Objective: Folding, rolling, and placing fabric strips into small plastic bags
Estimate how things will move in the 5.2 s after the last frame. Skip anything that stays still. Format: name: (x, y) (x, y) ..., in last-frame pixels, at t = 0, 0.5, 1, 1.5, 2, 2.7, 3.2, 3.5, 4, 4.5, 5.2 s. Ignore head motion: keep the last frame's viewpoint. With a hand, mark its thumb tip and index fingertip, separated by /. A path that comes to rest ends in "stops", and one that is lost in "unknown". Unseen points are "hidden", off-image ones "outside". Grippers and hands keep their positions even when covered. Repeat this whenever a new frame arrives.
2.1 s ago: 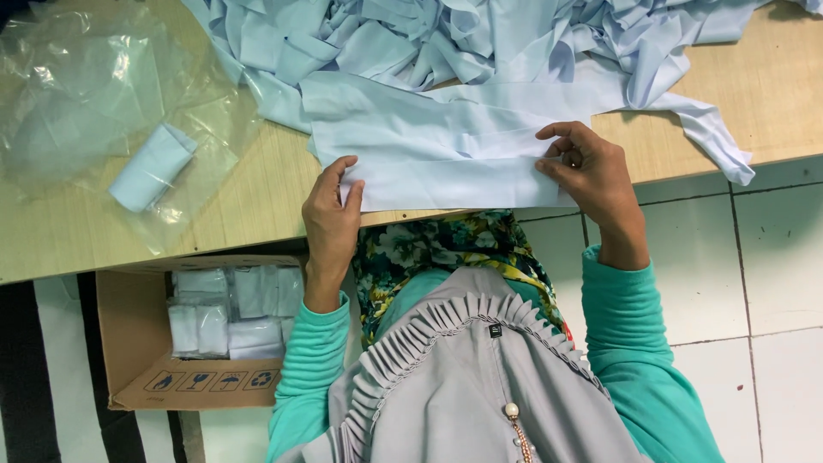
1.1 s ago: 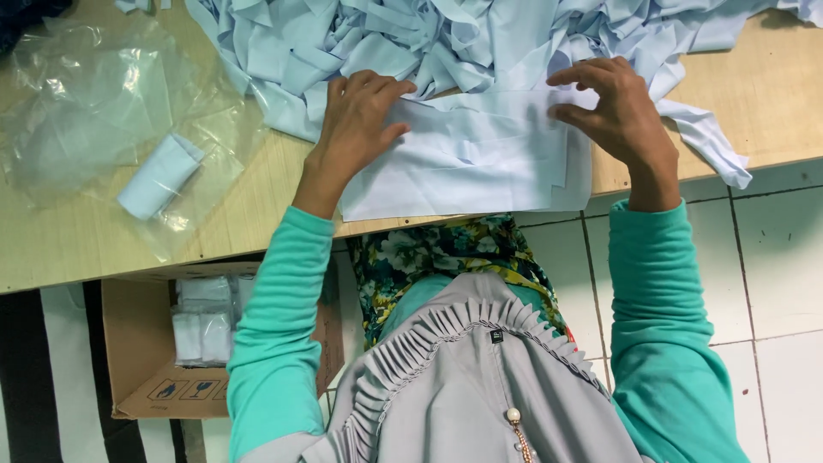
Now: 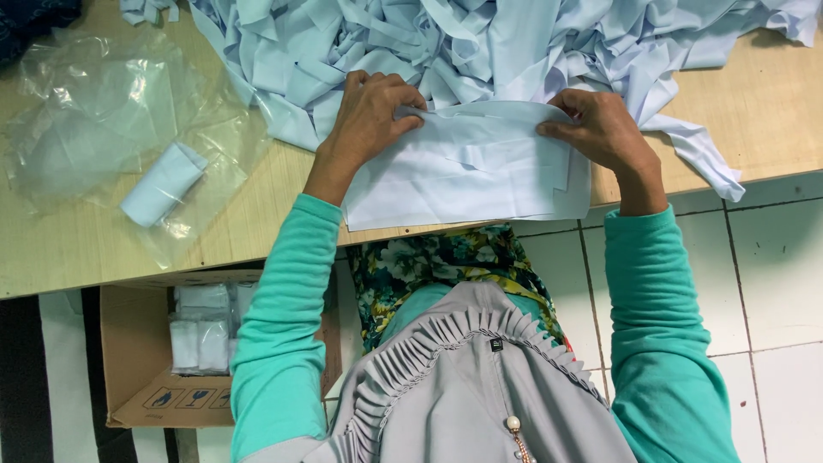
pale blue fabric piece: (468, 163) (470, 164) (469, 164) (460, 163) (460, 162) (462, 180) (466, 174) (466, 175) (466, 182) stops
left hand: (419, 123)/(420, 111) (422, 128)/(427, 124) (407, 125)/(412, 113) (368, 135)/(363, 119) (371, 141)/(365, 124) (356, 182)/(362, 172) (355, 171)/(362, 167) (356, 172)/(363, 164) (354, 190)/(361, 182) (352, 204)/(359, 199) (351, 204)/(356, 202)
right hand: (543, 131)/(552, 124) (541, 128)/(551, 120) (541, 129)/(550, 117) (541, 129)/(550, 118) (542, 128)/(551, 117) (563, 157)/(557, 146) (576, 152)/(566, 130) (580, 143)/(569, 130) (593, 148)/(571, 152) (597, 157)/(570, 160) (598, 184)/(579, 178)

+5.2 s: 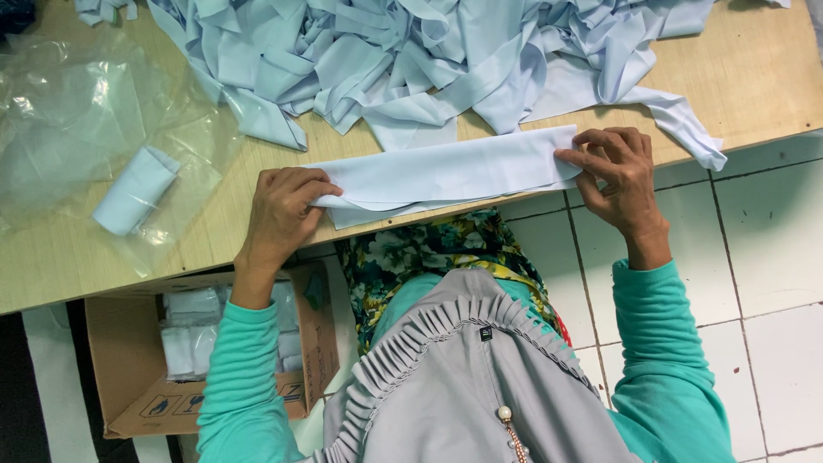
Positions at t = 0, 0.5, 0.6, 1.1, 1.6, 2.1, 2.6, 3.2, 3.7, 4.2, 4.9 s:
left hand: (331, 197)/(336, 196) (312, 202)/(332, 189) (329, 196)/(333, 191) (328, 200)/(334, 198) (284, 202)/(304, 196) (349, 171)/(346, 155) (329, 184)/(318, 174) (421, 179)/(432, 153) (422, 199)/(416, 173) (363, 204)/(359, 197) (366, 200)/(357, 197)
right hand: (580, 161)/(560, 156) (575, 162)/(551, 154) (552, 164)/(527, 158) (489, 165)/(470, 160) (492, 162)/(473, 157) (490, 161)/(473, 158) (490, 159)/(472, 158) (493, 159)/(476, 158) (498, 160)/(480, 158) stops

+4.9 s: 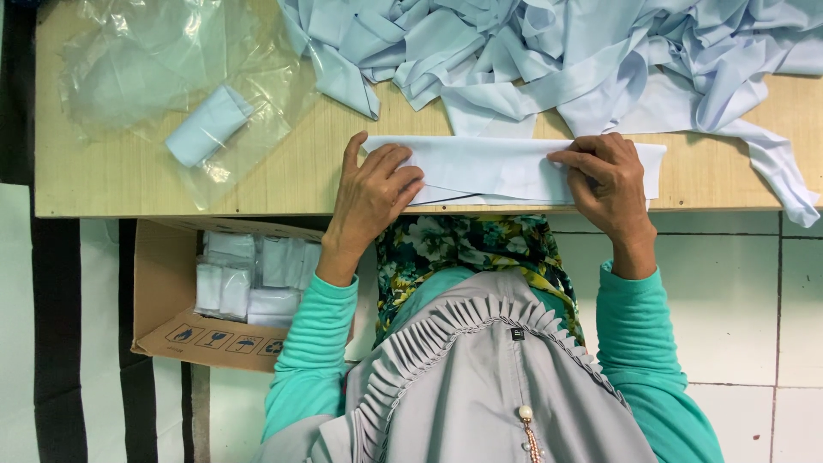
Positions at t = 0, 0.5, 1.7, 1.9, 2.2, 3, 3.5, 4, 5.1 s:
pale blue fabric piece: (505, 170) (506, 170) (513, 171) (511, 171) (511, 170) (511, 170) (509, 171) (490, 173) (489, 173)
left hand: (425, 179)/(416, 175) (423, 176)/(414, 175) (483, 211)/(503, 159) (485, 217)/(507, 162) (483, 220)/(504, 165) (485, 221)/(505, 161) stops
right hand: (574, 164)/(552, 159) (571, 164)/(552, 160) (644, 153)/(656, 137) (615, 158)/(626, 136) (629, 140)/(639, 133) (627, 144)/(640, 133) (621, 159)/(648, 158) (612, 168)/(616, 150) (603, 149)/(599, 137)

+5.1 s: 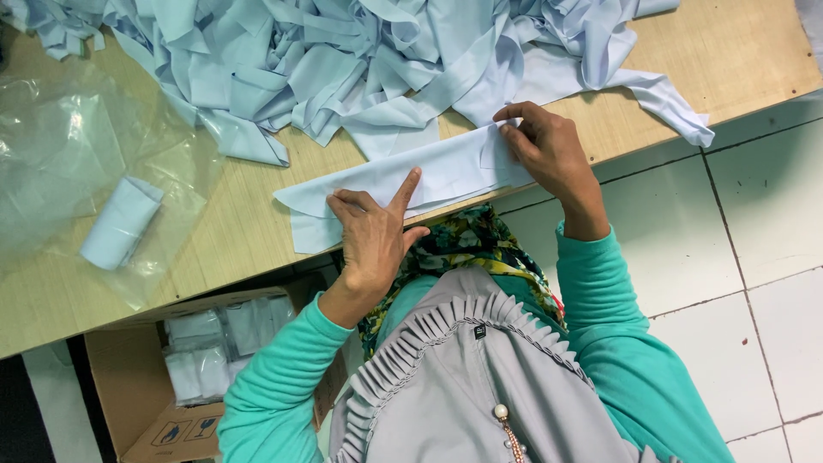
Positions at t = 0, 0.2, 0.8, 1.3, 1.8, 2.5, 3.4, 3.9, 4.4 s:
pale blue fabric piece: (411, 183) (411, 183) (403, 183) (398, 185) (389, 188) stops
left hand: (427, 231)/(415, 167) (427, 231)/(416, 166) (427, 232)/(415, 166) (426, 232)/(416, 167) (424, 235)/(420, 165) (419, 241)/(421, 170) (437, 237)/(411, 177) (449, 240)/(450, 173) (452, 245)/(453, 174)
right hand: (506, 129)/(498, 119) (504, 133)/(495, 126) (495, 135)/(517, 115) (488, 139)/(515, 125) (480, 149)/(489, 131) (467, 156)/(472, 141) (464, 158)/(462, 145) (469, 159)/(449, 134) (458, 164)/(453, 140)

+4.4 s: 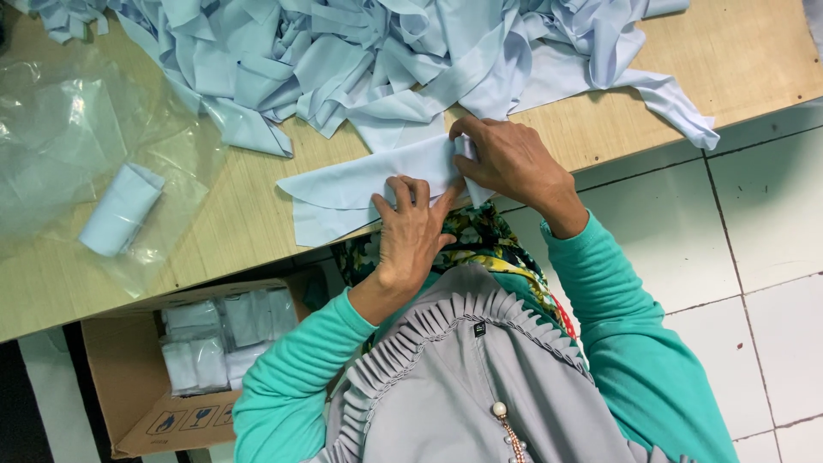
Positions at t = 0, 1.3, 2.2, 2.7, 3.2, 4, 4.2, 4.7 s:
pale blue fabric piece: (386, 185) (384, 187) (385, 185) (387, 183) (375, 188) (364, 192) stops
left hand: (453, 241)/(456, 170) (455, 244)/(457, 170) (456, 242)/(454, 175) (454, 244)/(454, 176) (454, 242)/(439, 177) (451, 249)/(437, 189) (446, 248)/(438, 194) (444, 246)/(440, 201)
right hand: (461, 161)/(457, 136) (480, 160)/(441, 124) (492, 186)/(439, 125) (479, 147)/(489, 137) (452, 168)/(463, 143) (415, 176)/(420, 150) (427, 163)/(412, 149) (423, 168)/(396, 167)

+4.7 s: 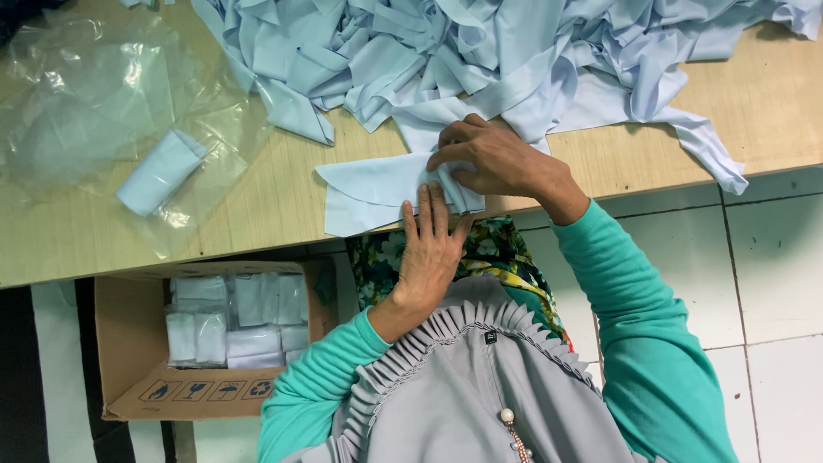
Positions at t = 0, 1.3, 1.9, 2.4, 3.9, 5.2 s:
pale blue fabric piece: (399, 190) (409, 190) (398, 178) (393, 170) (392, 167) (380, 156)
left hand: (464, 252)/(468, 207) (405, 191)/(412, 173) (355, 116)/(355, 105) (373, 140)/(354, 148) (416, 200)/(402, 176) (417, 203)/(395, 173)
right hand: (458, 173)/(432, 168) (491, 198)/(444, 179) (453, 220)/(429, 186) (450, 220)/(425, 187) (430, 180)/(421, 159) (411, 169)/(408, 157)

